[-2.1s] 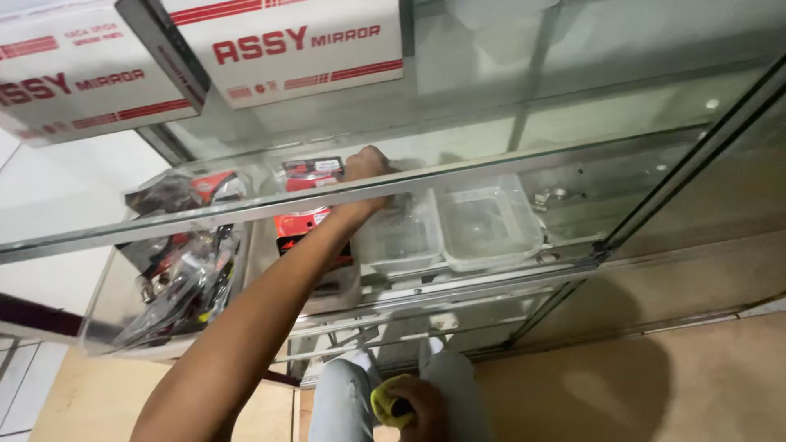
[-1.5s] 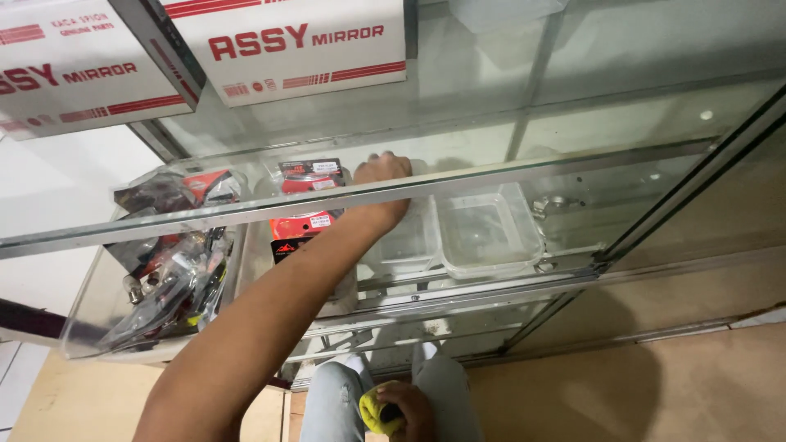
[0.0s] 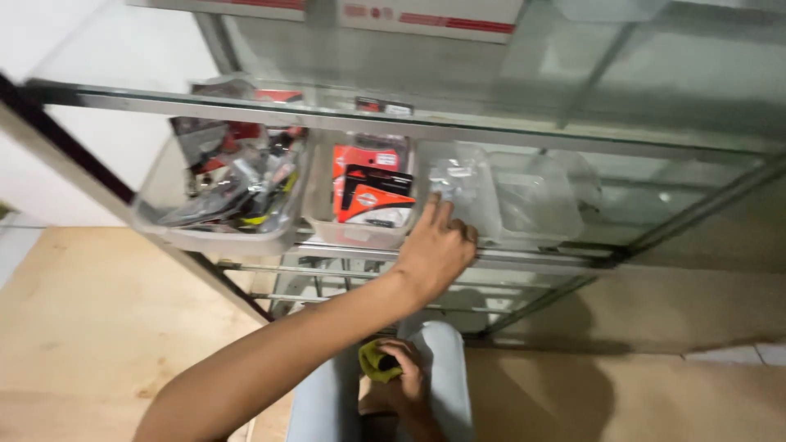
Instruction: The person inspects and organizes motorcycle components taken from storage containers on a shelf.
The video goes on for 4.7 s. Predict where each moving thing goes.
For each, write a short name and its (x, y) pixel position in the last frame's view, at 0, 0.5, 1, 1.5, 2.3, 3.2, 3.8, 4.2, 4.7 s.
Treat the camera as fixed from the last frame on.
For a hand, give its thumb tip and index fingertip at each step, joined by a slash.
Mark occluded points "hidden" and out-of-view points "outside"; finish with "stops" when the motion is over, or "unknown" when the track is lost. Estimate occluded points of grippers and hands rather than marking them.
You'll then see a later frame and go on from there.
yellow cleaning cloth with black piece: (378, 361) (381, 365) (382, 365) (408, 348) (391, 346) (395, 348) (377, 358) (395, 348) (391, 352)
small clear packet of metal parts: hidden hidden hidden (318, 349) (354, 342) (365, 357) (362, 351) (368, 357) (365, 358)
left hand: (457, 248)/(458, 230) (244, 192)/(236, 185) (240, 142)/(235, 125) (322, 350)/(322, 344) (341, 339)/(357, 331) (352, 349)/(370, 345) stops
right hand: (373, 371)/(381, 347) (387, 366)/(383, 349) (390, 367)/(383, 351) (416, 360)/(414, 346) (397, 354)/(393, 334) (398, 354)/(397, 337) (376, 360)/(376, 348) (400, 356)/(399, 336) (393, 353)/(391, 339)

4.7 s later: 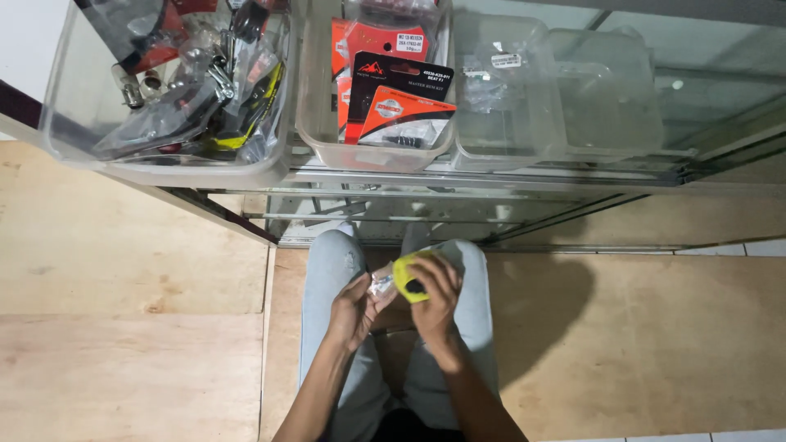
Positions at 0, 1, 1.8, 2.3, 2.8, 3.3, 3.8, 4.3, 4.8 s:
yellow cleaning cloth with black piece: (411, 277) (385, 296) (408, 283) (407, 279) (401, 284) (395, 293) (384, 297) (381, 300) (377, 314)
small clear packet of metal parts: (382, 282) (372, 275) (372, 289) (377, 294) (371, 295) (368, 292) (370, 274) hidden hidden
left hand: (363, 276)/(382, 270) (364, 284)/(380, 270) (360, 289)/(375, 276) (367, 295)/(382, 282) (359, 284)/(380, 277) (358, 281)/(381, 272) (355, 280)/(377, 270) (356, 283)/(375, 278) (358, 287)/(371, 290)
right hand: (414, 278)/(411, 265) (380, 309)/(378, 300) (403, 286)/(405, 273) (409, 282)/(407, 266) (393, 287)/(399, 275) (384, 302)/(387, 292) (377, 312)/(376, 301) (376, 317)/(374, 308) (372, 332)/(370, 326)

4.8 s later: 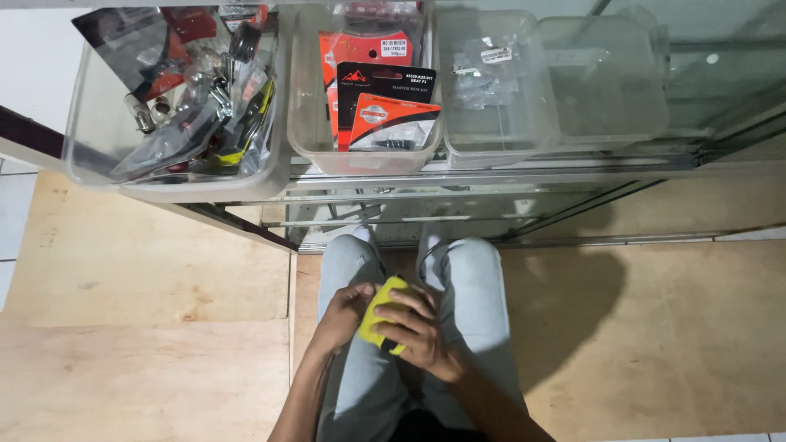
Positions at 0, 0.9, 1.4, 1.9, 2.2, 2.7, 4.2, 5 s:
yellow cleaning cloth with black piece: (384, 314) (418, 286) (429, 277) (426, 275) (392, 303) (387, 309) (420, 284) (386, 314)
small clear packet of metal parts: hidden (372, 283) (376, 290) (384, 296) (383, 280) (384, 277) (375, 294) (381, 285)
left hand: (368, 288)/(382, 290) (353, 283)/(374, 272) (354, 288)/(373, 275) (362, 294)/(382, 284) (366, 289)/(391, 276) (367, 287)/(389, 277) (355, 286)/(379, 279) (367, 289)/(390, 280)
right hand: (380, 332)/(377, 327) (415, 289)/(419, 278) (433, 280)/(433, 266) (432, 281)/(430, 262) (384, 318)/(383, 309) (383, 325)/(379, 315) (420, 288)/(423, 275) (389, 332)/(382, 322)

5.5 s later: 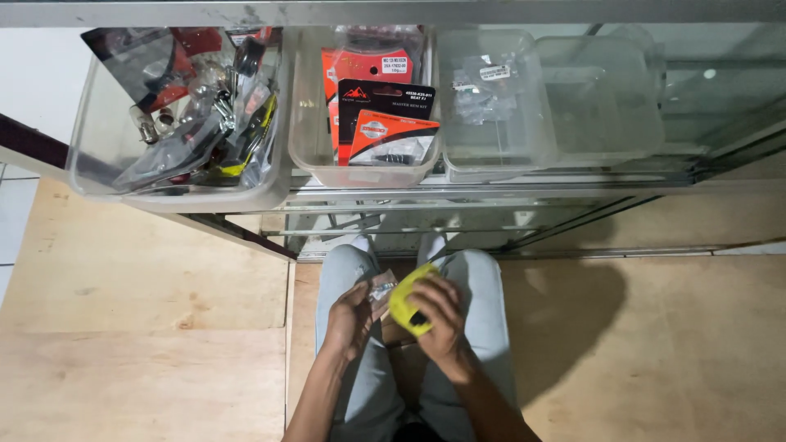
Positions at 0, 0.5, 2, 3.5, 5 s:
yellow cleaning cloth with black piece: (410, 301) (419, 290) (395, 305) (414, 304) (407, 336)
right hand: (407, 306)/(411, 295) (417, 294)/(422, 279) (390, 318)/(389, 311) (406, 308)/(415, 295) (417, 333)/(396, 316)

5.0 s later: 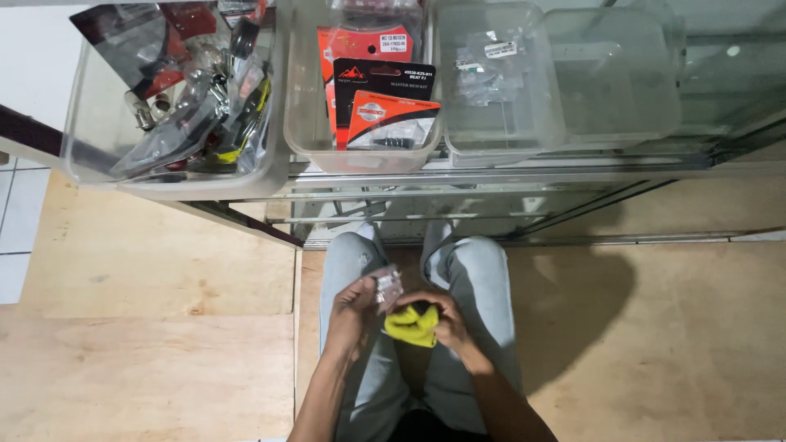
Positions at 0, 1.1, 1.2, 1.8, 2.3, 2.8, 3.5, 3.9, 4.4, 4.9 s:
yellow cleaning cloth with black piece: (411, 324) (423, 283) (429, 282) (420, 291) (423, 287) (424, 283) (394, 301) (392, 307) (396, 303) (400, 305)
left hand: (373, 280)/(391, 276) (365, 285)/(387, 282) (360, 284)/(384, 279) (367, 292)/(385, 283) (367, 289)/(387, 281) (377, 309)/(392, 286) (385, 317)/(398, 296) (381, 310)/(394, 284) (384, 299)/(391, 286) (381, 308)/(388, 293)
right hand: (422, 321)/(400, 304) (428, 287)/(425, 276) (431, 283)/(434, 274) (415, 295)/(422, 287) (417, 294)/(424, 286) (425, 285)/(428, 278) (398, 306)/(395, 301) (396, 316)/(391, 311) (396, 317)/(394, 310) (406, 319)/(401, 311)

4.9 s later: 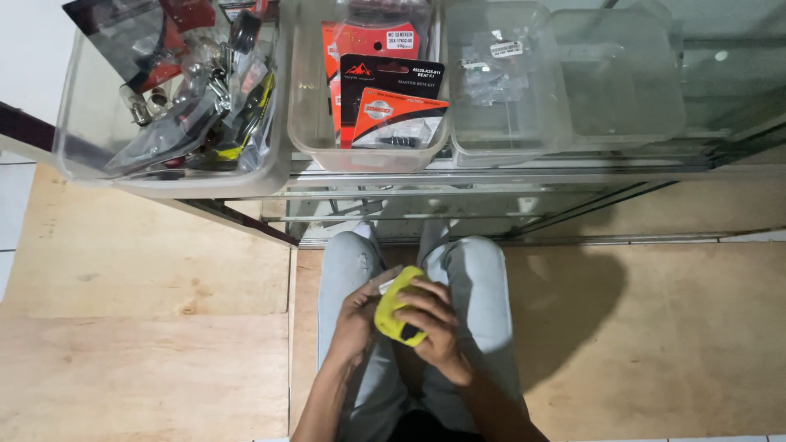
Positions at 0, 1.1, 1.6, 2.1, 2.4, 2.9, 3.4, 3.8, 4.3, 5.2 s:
yellow cleaning cloth with black piece: (399, 304) (404, 299) (403, 298) (405, 294) (414, 294) (418, 300) (413, 298) (424, 290) (411, 300) (409, 307)
small clear packet of metal parts: (386, 284) (380, 294) (376, 299) (378, 295) (375, 289) (376, 287) (382, 291) (389, 294) (383, 292) (383, 285)
left hand: (378, 308)/(386, 292) (384, 308)/(395, 283) (384, 316)/(395, 284) (383, 315)/(394, 286) (377, 310)/(387, 278) (376, 307)/(382, 275) (384, 314)/(391, 276) (389, 311)/(397, 279) (387, 314)/(396, 281) (370, 297)/(379, 277)
right hand: (406, 319)/(401, 311) (396, 306)/(403, 299) (396, 306)/(400, 296) (401, 303)/(404, 291) (405, 305)/(416, 290) (418, 307)/(421, 296) (404, 309)/(414, 293) (419, 291)/(431, 279) (400, 308)/(414, 292) (401, 320)/(407, 314)

